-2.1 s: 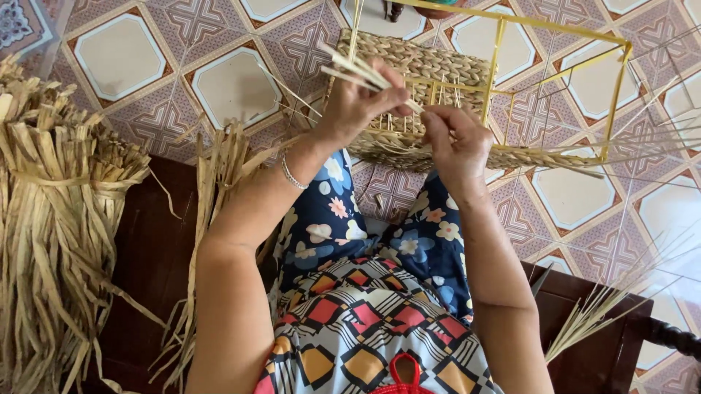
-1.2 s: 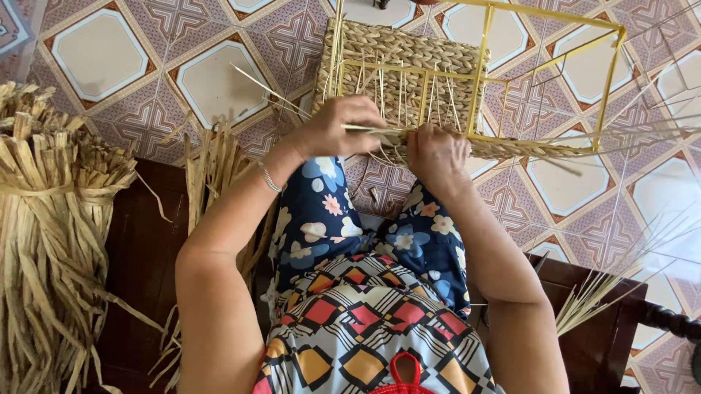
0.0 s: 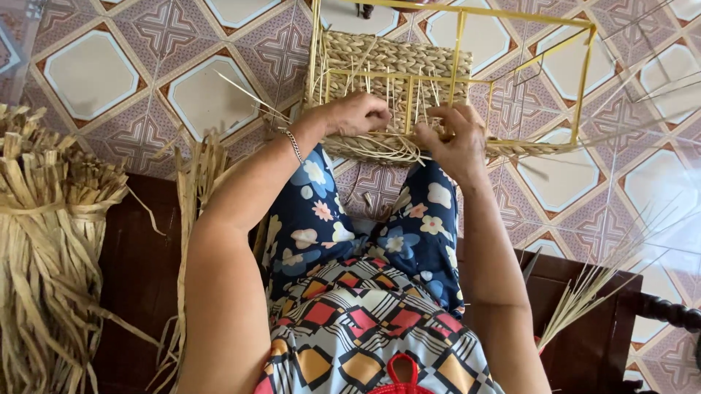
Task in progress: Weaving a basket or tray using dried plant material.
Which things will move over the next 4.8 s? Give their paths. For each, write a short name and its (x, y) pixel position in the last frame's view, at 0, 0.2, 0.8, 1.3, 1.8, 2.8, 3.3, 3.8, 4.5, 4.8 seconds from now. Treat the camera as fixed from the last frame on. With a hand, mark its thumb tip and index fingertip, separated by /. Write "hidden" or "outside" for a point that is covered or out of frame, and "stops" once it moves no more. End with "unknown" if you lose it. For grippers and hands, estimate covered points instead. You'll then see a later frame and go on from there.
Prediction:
left hand: (388, 127)/(383, 127) (387, 121)/(386, 128) (386, 119)/(383, 129) (383, 128)/(381, 132) (363, 75)/(358, 88) (353, 114)/(350, 116) (323, 86)/(319, 78) (357, 132)/(358, 114) (351, 109)/(350, 92) (349, 104)/(341, 76)
right hand: (420, 125)/(432, 112) (404, 139)/(430, 112) (392, 139)/(401, 132) (412, 117)/(420, 100) (432, 117)/(436, 102) (405, 122)/(420, 96) (446, 100)/(454, 96) (408, 132)/(412, 109) (404, 123)/(405, 104) (402, 119)/(412, 93)

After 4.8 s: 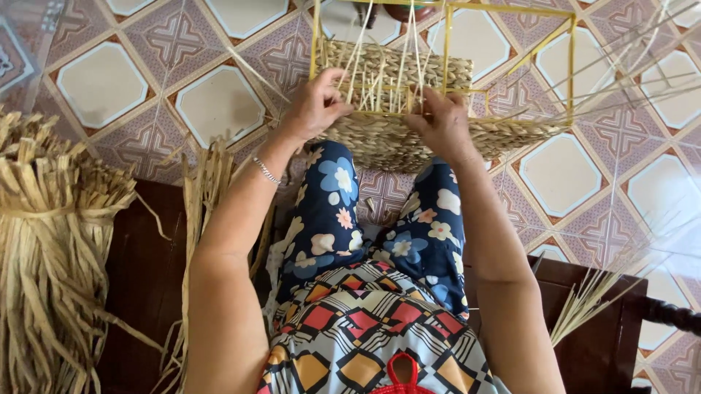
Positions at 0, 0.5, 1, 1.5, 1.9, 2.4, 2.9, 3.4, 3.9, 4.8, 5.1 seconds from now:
yellow wire basket frame with woven side: (440, 85) (449, 82) (433, 96) (436, 93) (446, 96) (444, 90) (464, 93) (458, 98) (451, 96) stops
left hand: (353, 103)/(345, 76) (421, 123)/(425, 111) (478, 123)/(477, 116) (470, 164)/(493, 124) (554, 157)/(560, 90) (602, 111)/(595, 93) (561, 87)/(551, 85) (498, 119)/(494, 114) (499, 163)/(503, 154) (478, 173)/(478, 169) (473, 175)/(470, 174)
right hand: (405, 118)/(415, 93) (530, 141)/(543, 145) (533, 137)/(569, 110) (532, 147)/(547, 132) (534, 141)/(553, 105) (553, 129)/(550, 123) (558, 110)/(559, 104) (512, 137)/(510, 139) (514, 169)/(514, 173) (508, 177)/(514, 176) (507, 177)/(516, 175)

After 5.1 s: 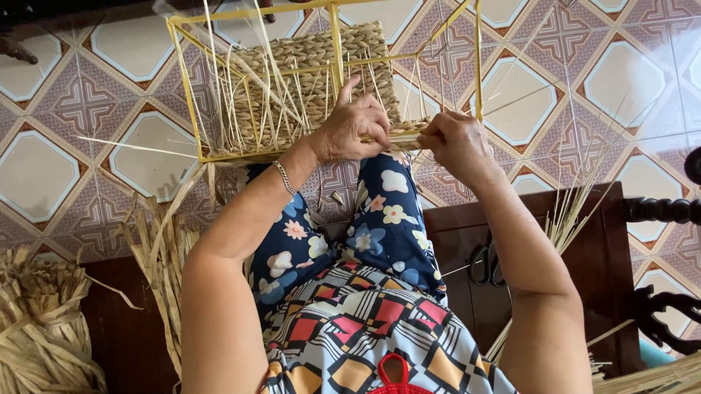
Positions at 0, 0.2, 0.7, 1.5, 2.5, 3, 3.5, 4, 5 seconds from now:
yellow wire basket frame with woven side: (334, 82) (332, 80) (333, 80) (317, 80) (324, 74) (323, 68) (318, 78) (323, 77) (325, 82)
left hand: (387, 150)/(384, 150) (381, 139)/(381, 143) (411, 131)/(424, 122) (393, 108)/(390, 113) (380, 64)/(380, 58) (377, 108)/(370, 103) (358, 92)/(353, 92) (382, 123)/(384, 94) (385, 116)/(379, 94)
right hand: (421, 138)/(429, 134) (425, 129)/(434, 124) (426, 130)/(433, 129) (463, 110)/(464, 82) (434, 123)/(464, 75) (415, 116)/(471, 73) (436, 109)/(464, 73) (438, 110)/(441, 102) (446, 96)/(470, 56)

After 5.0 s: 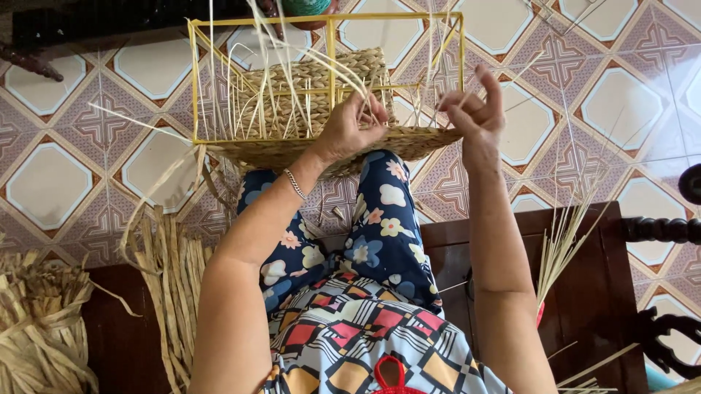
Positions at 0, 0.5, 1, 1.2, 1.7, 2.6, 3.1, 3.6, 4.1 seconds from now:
yellow wire basket frame with woven side: (329, 93) (329, 92) (328, 89) (325, 95) (331, 87) (328, 84) (354, 74) (342, 80) (337, 85)
long flat dried plant strip: (148, 192) (148, 192) (148, 192) (148, 192) (148, 192) (148, 192) (148, 192) (148, 192) (192, 205)
left hand: (385, 126)/(380, 105) (396, 136)/(393, 129) (394, 130)/(393, 116) (389, 116)/(385, 114) (372, 114)/(373, 95) (181, 129)/(164, 120) (240, 154)/(251, 152) (226, 165)/(210, 146) (246, 187)/(240, 180)
right hand: (443, 108)/(466, 72) (415, 132)/(421, 123) (420, 127)/(424, 110) (430, 124)/(434, 99) (443, 105)/(445, 102) (460, 80)/(469, 74) (506, 33)/(502, 32) (424, 97)/(422, 95) (285, 162)/(272, 156)

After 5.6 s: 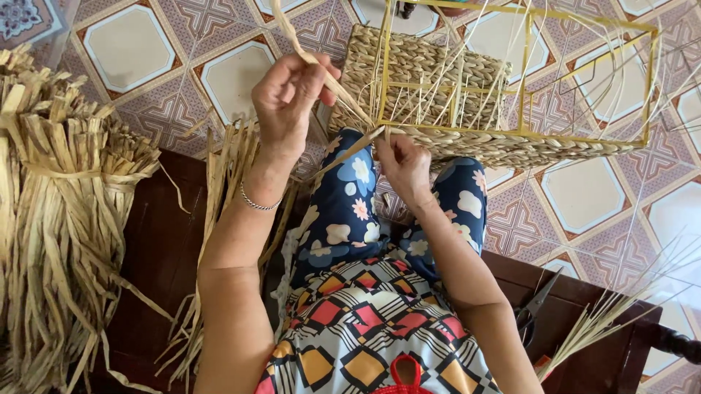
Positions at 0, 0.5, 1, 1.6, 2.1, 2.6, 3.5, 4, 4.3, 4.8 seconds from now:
long flat dried plant strip: (312, 63) hidden hidden (348, 92) (335, 93) (341, 100) (346, 135) (395, 171) (392, 172) (400, 193)
right hand: (381, 141)/(384, 153) (383, 144)/(380, 123) (377, 145)/(382, 137) (383, 147)/(392, 139) (383, 148)/(398, 131) (384, 145)/(391, 134) (393, 134)/(395, 137) (412, 243)/(416, 237) (392, 173)/(398, 165) (393, 153)/(398, 157)

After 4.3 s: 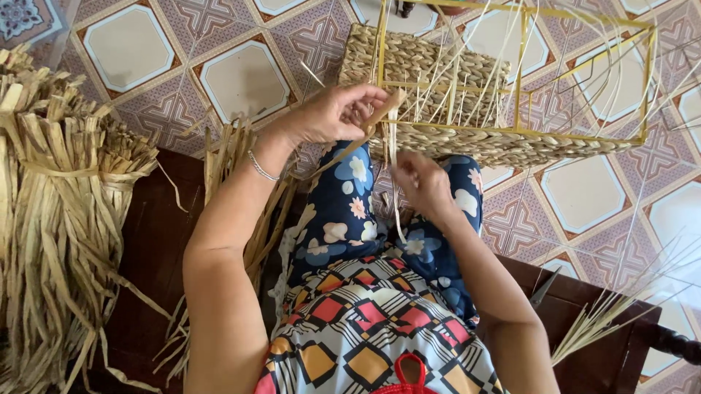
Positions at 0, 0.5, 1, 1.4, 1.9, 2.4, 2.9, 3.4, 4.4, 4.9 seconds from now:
yellow wire basket frame with woven side: (513, 88) (506, 91) (502, 93) stops
long flat dried plant strip: (393, 175) (400, 196) (385, 182) (386, 192) (423, 184) (420, 93) (395, 71) (363, 76) (375, 81) (380, 99)
left hand: (368, 133)/(390, 104) (386, 122)/(386, 116) (379, 128)/(384, 116) (379, 127)/(385, 120) (379, 138)/(381, 130) (391, 123)/(387, 126) (383, 133)/(381, 136) (372, 129)/(368, 117) (381, 148)/(397, 141) (339, 47)/(341, 55)
right hand: (392, 176)/(398, 168) (393, 156)/(398, 160) (382, 208)/(385, 209) (401, 240)/(393, 244) (450, 214)/(450, 230) (527, 168)/(482, 178) (406, 154)/(408, 142) (396, 148)/(394, 144) (395, 114)/(392, 113) (403, 123)/(398, 130)

